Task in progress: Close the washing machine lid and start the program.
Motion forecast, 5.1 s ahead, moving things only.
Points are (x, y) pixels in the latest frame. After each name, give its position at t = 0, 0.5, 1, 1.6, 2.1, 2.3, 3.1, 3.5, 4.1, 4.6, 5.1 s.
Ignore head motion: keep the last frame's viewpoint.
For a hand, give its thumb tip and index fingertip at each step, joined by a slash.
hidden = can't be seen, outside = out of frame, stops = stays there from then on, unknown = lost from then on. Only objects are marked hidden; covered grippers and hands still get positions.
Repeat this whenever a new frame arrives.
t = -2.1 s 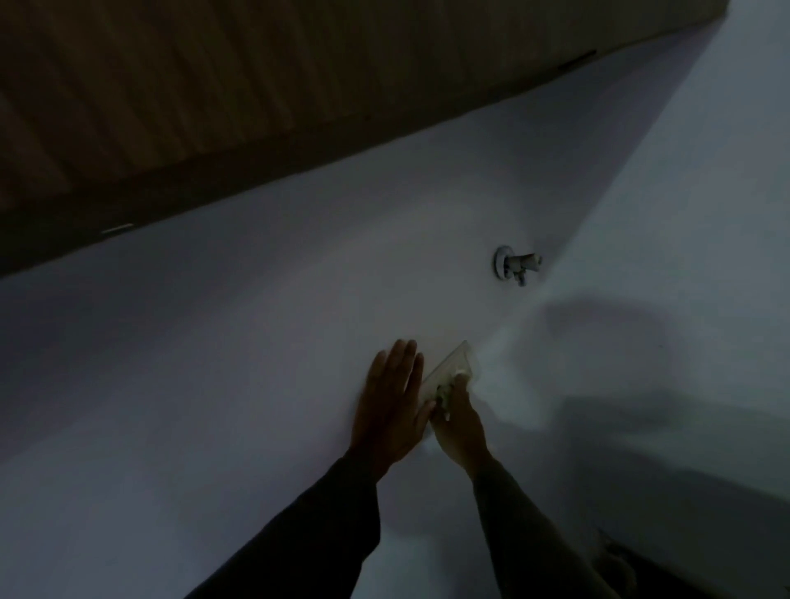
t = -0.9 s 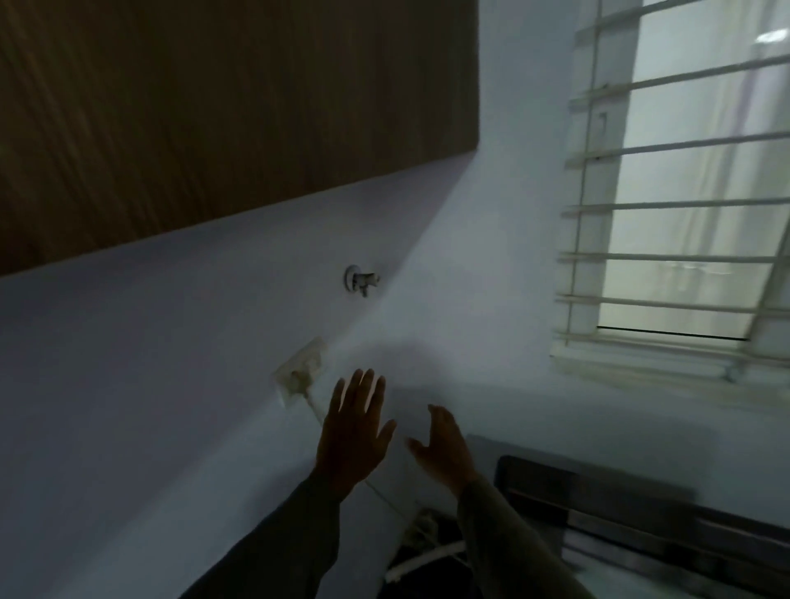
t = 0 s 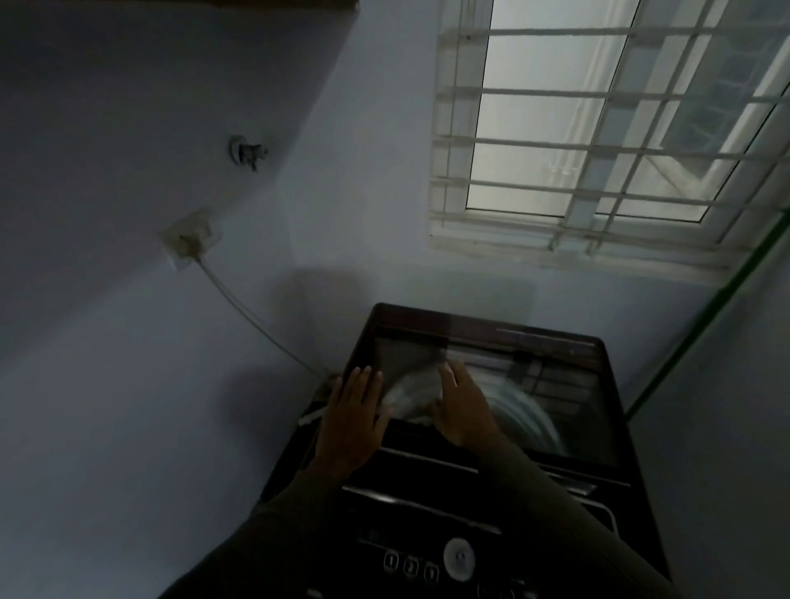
left hand: (387, 413)/(376, 385) (353, 485)/(346, 450) (342, 551)/(324, 475) (339, 561)/(316, 475) stops
right hand: (424, 402)/(442, 370) (422, 481)/(442, 443) (375, 587)/(401, 550) outside/(396, 567) outside/(395, 570) outside/(395, 572) outside/(395, 578) outside/(395, 580) outside/(397, 577) outside/(403, 576) outside/(402, 573)

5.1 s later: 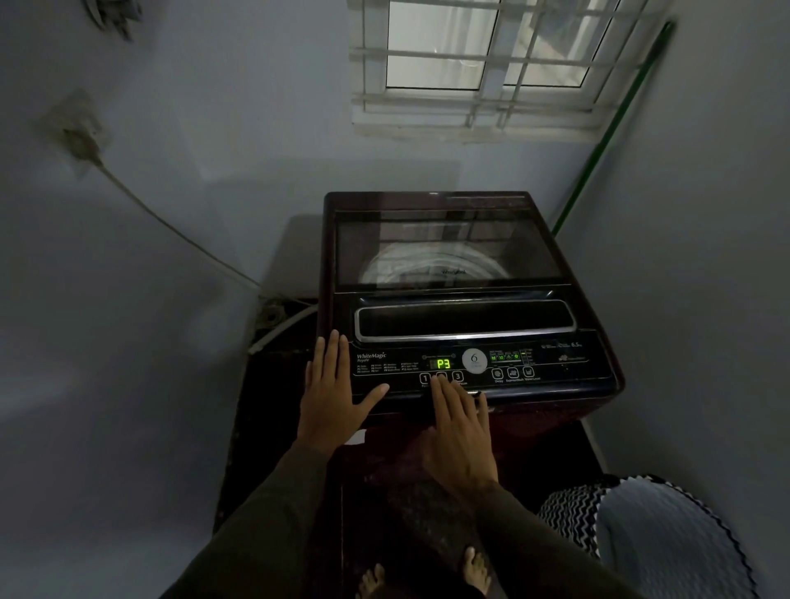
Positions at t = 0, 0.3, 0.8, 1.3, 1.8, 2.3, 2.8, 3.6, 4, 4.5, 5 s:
right hand: (428, 433)/(437, 380) (431, 437)/(440, 382) (427, 432)/(439, 379) (425, 431)/(439, 381) (426, 432)/(438, 382) (429, 433)/(438, 380) (430, 442)/(437, 383) (426, 432)/(436, 376) (429, 434)/(436, 376) (427, 439)/(436, 376) (440, 457)/(452, 390)

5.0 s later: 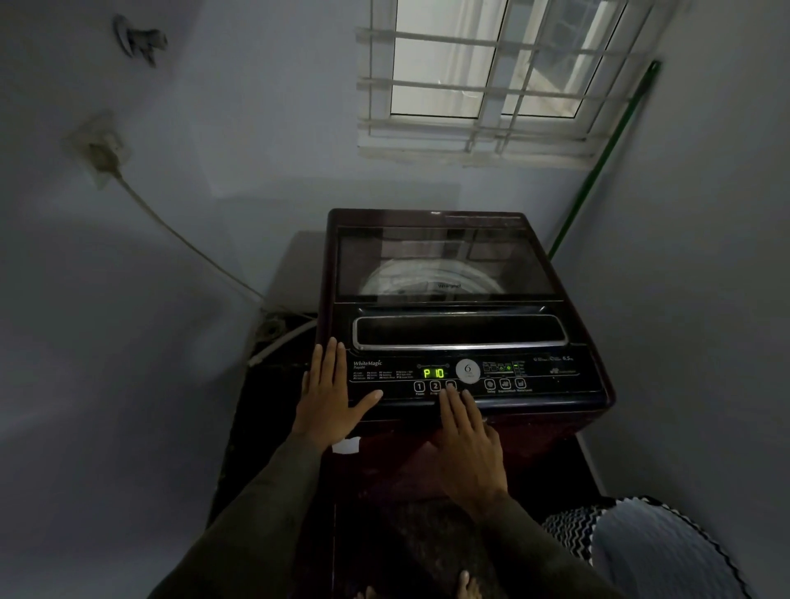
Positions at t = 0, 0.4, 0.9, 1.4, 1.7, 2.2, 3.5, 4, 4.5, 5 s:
right hand: (433, 465)/(445, 398) (440, 436)/(449, 385) (439, 461)/(450, 398) (438, 451)/(441, 408) (436, 459)/(448, 397) (440, 454)/(445, 403) (475, 438)/(490, 388) (476, 439)/(490, 387) (479, 431)/(492, 384) (485, 430)/(492, 384)

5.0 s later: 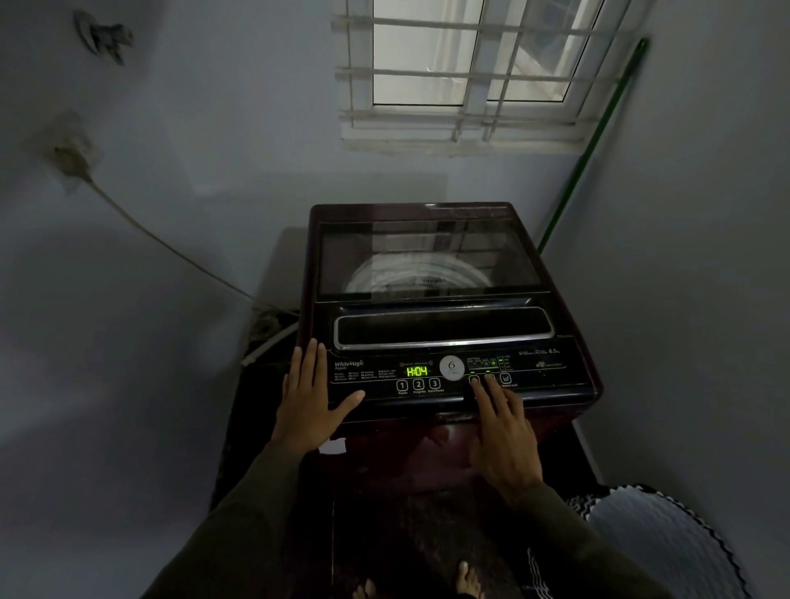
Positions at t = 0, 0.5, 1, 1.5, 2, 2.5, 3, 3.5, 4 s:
right hand: (467, 428)/(476, 381) (499, 440)/(503, 384) (506, 430)/(501, 383) (423, 445)/(429, 388) (425, 449)/(431, 390) (425, 443)/(431, 385) stops

